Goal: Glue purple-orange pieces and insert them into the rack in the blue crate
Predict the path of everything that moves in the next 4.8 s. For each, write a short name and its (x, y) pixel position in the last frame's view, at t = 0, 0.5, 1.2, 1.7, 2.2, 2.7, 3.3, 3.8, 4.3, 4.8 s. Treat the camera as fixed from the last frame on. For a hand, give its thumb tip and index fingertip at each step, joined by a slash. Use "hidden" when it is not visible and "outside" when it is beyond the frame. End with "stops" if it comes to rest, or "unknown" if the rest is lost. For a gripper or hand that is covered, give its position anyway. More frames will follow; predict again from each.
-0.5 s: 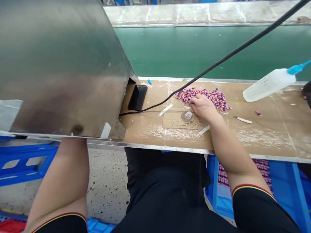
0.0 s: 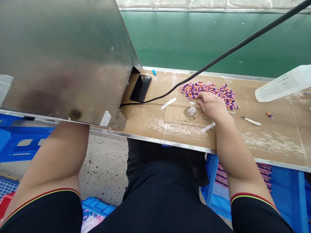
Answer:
small purple-orange piece: hidden hidden (197, 105) (195, 106) (193, 109) (191, 107) (187, 103) stops
small pink piece: hidden hidden (190, 108) (184, 104) (181, 101) (182, 101) (181, 98) (181, 99) (183, 103) (184, 102)
right hand: (198, 101)/(197, 98) (202, 102)/(196, 96) (199, 106)/(197, 107) (196, 106)/(193, 107) (194, 110)/(191, 111) (191, 107)/(190, 109) (185, 105)/(183, 102) (184, 105)/(181, 103) (184, 107)/(183, 105) (185, 107)/(183, 104)

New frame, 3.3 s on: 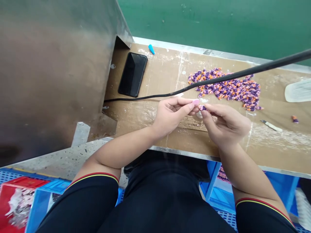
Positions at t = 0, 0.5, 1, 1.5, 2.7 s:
small pink piece: (196, 102) (198, 106) (198, 108) (200, 107) (202, 105)
left hand: (201, 105)/(198, 104) (202, 109)/(202, 108) (202, 112)/(200, 111) (199, 115)/(205, 113) (196, 114)/(204, 104)

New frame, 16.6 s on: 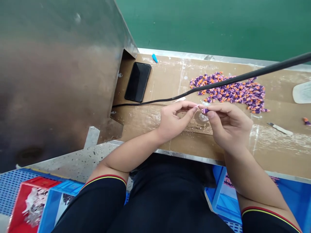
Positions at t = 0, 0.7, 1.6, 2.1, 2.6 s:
small pink piece: (196, 107) (199, 108) (200, 112) (203, 107) (203, 105)
left hand: (201, 108)/(200, 107) (202, 108)/(200, 110) (198, 116)/(205, 112) (197, 119)/(210, 109) (199, 117)/(209, 107)

